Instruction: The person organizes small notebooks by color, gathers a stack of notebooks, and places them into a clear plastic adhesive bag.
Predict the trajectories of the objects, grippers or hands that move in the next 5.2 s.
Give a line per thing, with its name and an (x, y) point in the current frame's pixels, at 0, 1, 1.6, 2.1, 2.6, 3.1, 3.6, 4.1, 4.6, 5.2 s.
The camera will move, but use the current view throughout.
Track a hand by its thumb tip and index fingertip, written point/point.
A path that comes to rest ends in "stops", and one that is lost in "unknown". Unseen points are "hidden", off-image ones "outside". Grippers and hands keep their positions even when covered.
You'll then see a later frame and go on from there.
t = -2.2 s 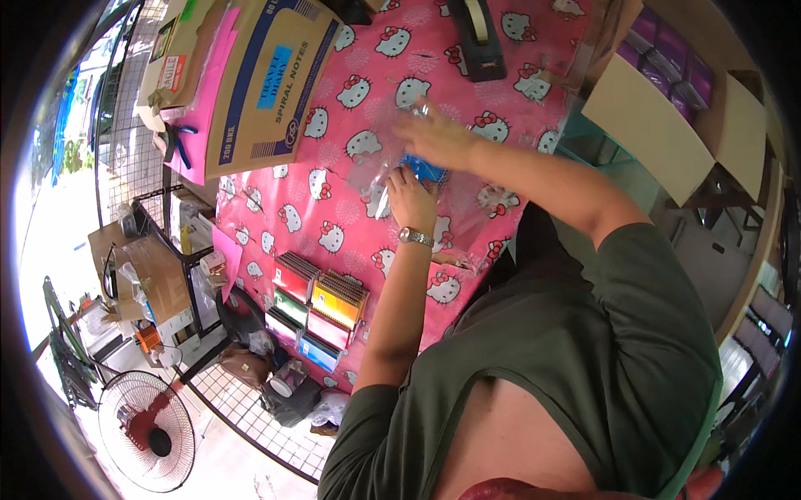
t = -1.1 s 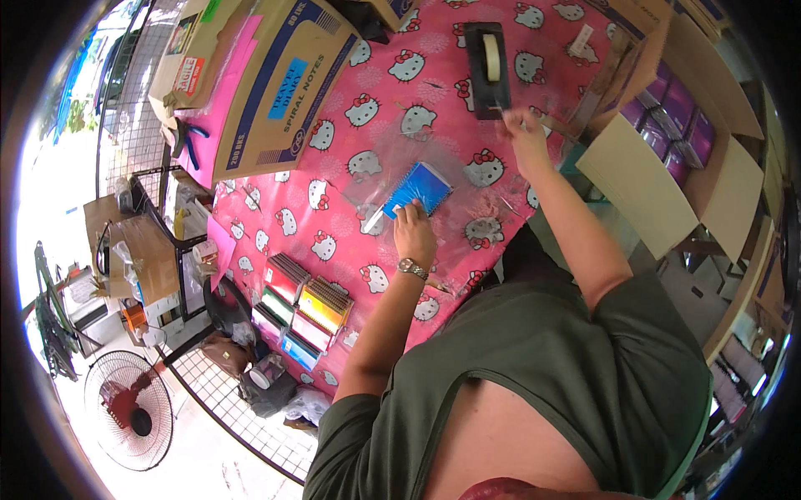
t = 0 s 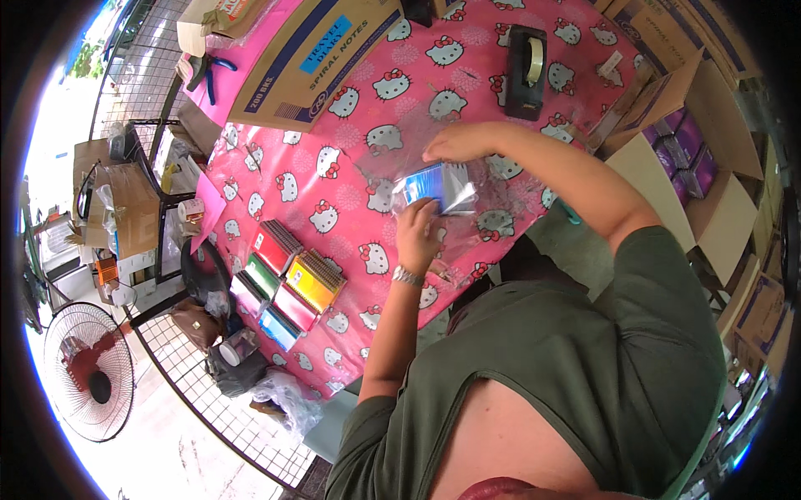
plastic-wrapped pack of small notebooks: (428, 189) (431, 206) (439, 198) (433, 200) (439, 201) (400, 224) (417, 215) (419, 216) (419, 215) (422, 203)
left hand: (435, 221)/(435, 202) (425, 233)/(427, 217) (422, 218)/(417, 208) (421, 211)/(417, 198) (421, 210)/(424, 195) (421, 269)/(424, 255) (391, 218)/(383, 202) (403, 217)/(406, 200) (403, 238)/(410, 218) (403, 219)/(394, 204)
right hand: (427, 161)/(426, 160) (455, 226)/(449, 215) (530, 96)/(529, 103) (454, 140)/(450, 139) (444, 187)/(452, 172) (423, 230)/(389, 188) (431, 211)/(420, 182) (425, 207)/(414, 199) (436, 230)/(433, 219) (539, 94)/(542, 100)

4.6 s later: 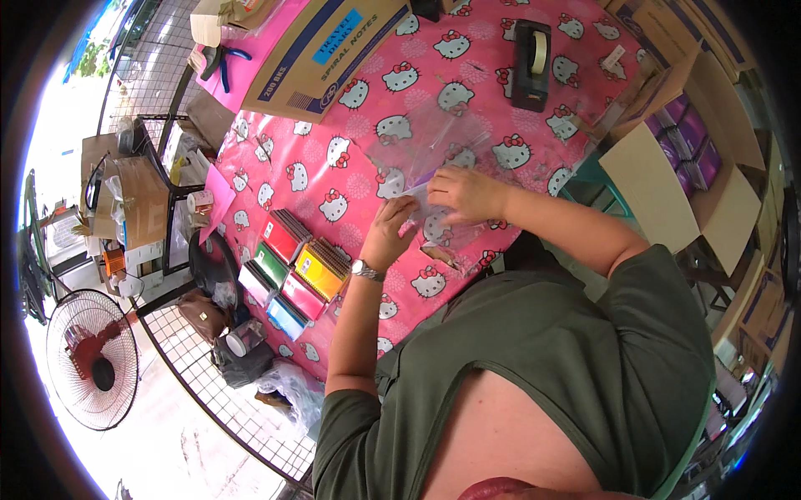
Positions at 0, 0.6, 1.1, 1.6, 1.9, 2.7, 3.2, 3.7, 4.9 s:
left hand: (412, 224)/(419, 204) (412, 207)/(403, 192) (412, 200)/(408, 187) (414, 197)/(410, 185) (415, 198)/(411, 187) (416, 193)/(413, 180) (279, 304)/(279, 300) (288, 406)/(286, 407) (412, 198)/(413, 185)
right hand: (444, 216)/(442, 205) (544, 87)/(547, 92) (493, 106)/(496, 105) (470, 125)/(471, 126) (476, 137)/(482, 140) (394, 99)/(396, 105) (310, 240)/(297, 227) (386, 166)/(380, 156) (432, 180)/(414, 166)

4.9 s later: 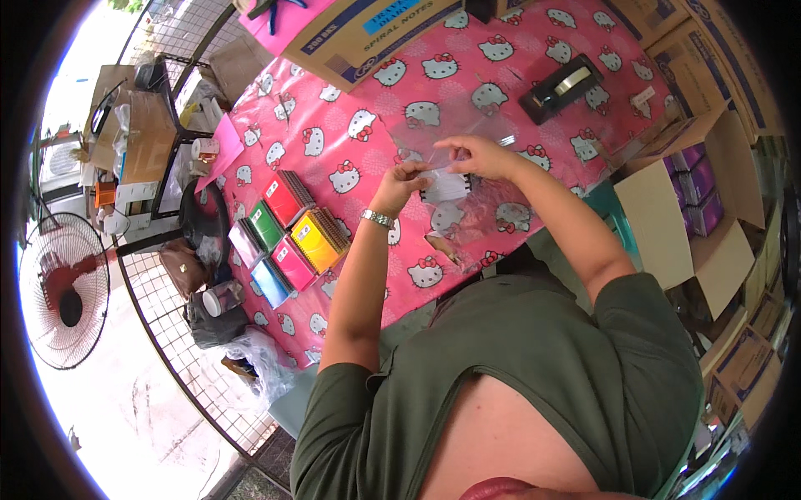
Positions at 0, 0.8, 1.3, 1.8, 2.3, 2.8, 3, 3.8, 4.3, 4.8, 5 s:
plastic-wrapped pack of small notebooks: (444, 185) (447, 178) (439, 180) (444, 182) (470, 157) (688, 195) (671, 168) hidden hidden hidden hidden
stack of small multicolored spiral notebooks: hidden hidden hidden hidden hidden hidden hidden (278, 222) (264, 239) (242, 246) (238, 265)
left hand: (430, 183)/(433, 171) (431, 190)/(425, 186) (428, 183)/(427, 167) (426, 183)/(426, 172) (442, 157)/(452, 147) (412, 154)/(421, 145) (319, 187)/(322, 179) (260, 240)/(255, 239) (246, 249)/(249, 247) (246, 266)/(235, 255) (234, 273)/(237, 262)
right hand: (454, 170)/(439, 152) (445, 175)/(452, 166) (533, 111)/(531, 113) (433, 178)/(438, 159) (479, 180)/(483, 141) (685, 182)/(678, 185) (672, 154)/(673, 164) (274, 200)/(280, 195) (247, 236)/(249, 218) (245, 258)/(248, 240) (238, 266)/(237, 237)

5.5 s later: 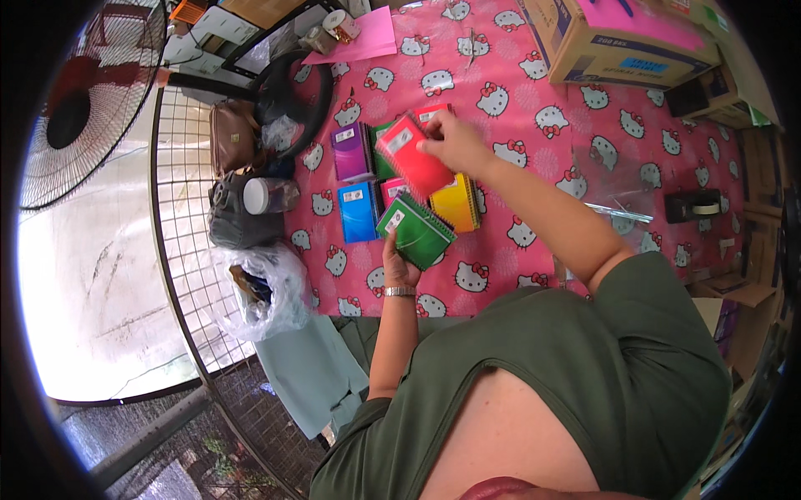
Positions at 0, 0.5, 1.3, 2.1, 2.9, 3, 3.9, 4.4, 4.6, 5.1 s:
stack of small multicolored spiral notebooks: (416, 231) (426, 270) (413, 282) (511, 261) (584, 236) (584, 237) (596, 207) (605, 208) stops
clear plastic wrapping sheet: (613, 194) (613, 194) (613, 194) (613, 194) (613, 194) (613, 194) (613, 194) (605, 219) stops
left hand: (389, 228)/(403, 217) (407, 263)/(413, 254) (376, 296)/(397, 275) (508, 267)/(506, 245) (587, 254)/(588, 217) (587, 256)/(589, 219) (569, 264)/(572, 262) (580, 266)/(581, 250) (570, 268)/(567, 266) (560, 254)/(563, 251)
right hand: (421, 151)/(431, 130) (438, 196)/(436, 169) (380, 246)/(374, 218) (527, 271)/(532, 234) (584, 252)/(608, 219) (591, 257)/(613, 216) (617, 201)/(614, 218) (630, 218)/(630, 221) (602, 286)/(610, 269) (615, 272)/(618, 263)

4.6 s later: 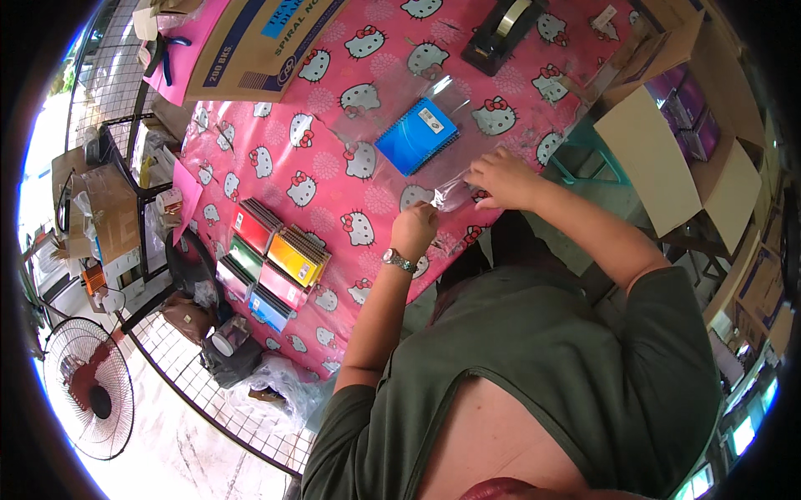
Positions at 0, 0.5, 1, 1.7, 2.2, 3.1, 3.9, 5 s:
clear plastic wrapping sheet: (423, 150) (427, 149) (416, 139) (404, 130) (404, 119) (402, 131) (411, 132) (421, 126)
left hand: (435, 216)/(434, 216) (415, 214)/(416, 208) (458, 186)/(438, 153) (457, 176)/(435, 146) (410, 141)/(400, 122) (356, 114)/(352, 118) (392, 156)/(389, 135) (415, 152)/(407, 145)
right hand: (480, 204)/(476, 181) (489, 176)/(486, 163) (447, 93)/(440, 86) (387, 93)/(384, 90) (415, 130)/(413, 125) (412, 143)/(406, 140) (413, 148)/(409, 145) (472, 68)/(487, 60)

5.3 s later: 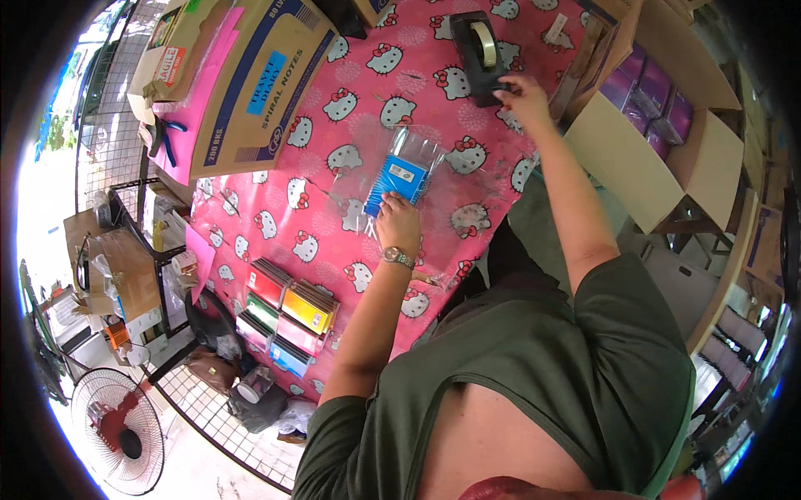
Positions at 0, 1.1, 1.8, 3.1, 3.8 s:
left hand: (408, 209)/(389, 192) (417, 218)/(401, 202) (372, 198)/(366, 193) (389, 208)/(385, 201) (393, 197)/(382, 181)
right hand: (493, 93)/(495, 84) (410, 169)/(409, 151) (429, 168)/(421, 176) (404, 199)/(411, 192) (482, 123)/(483, 123)

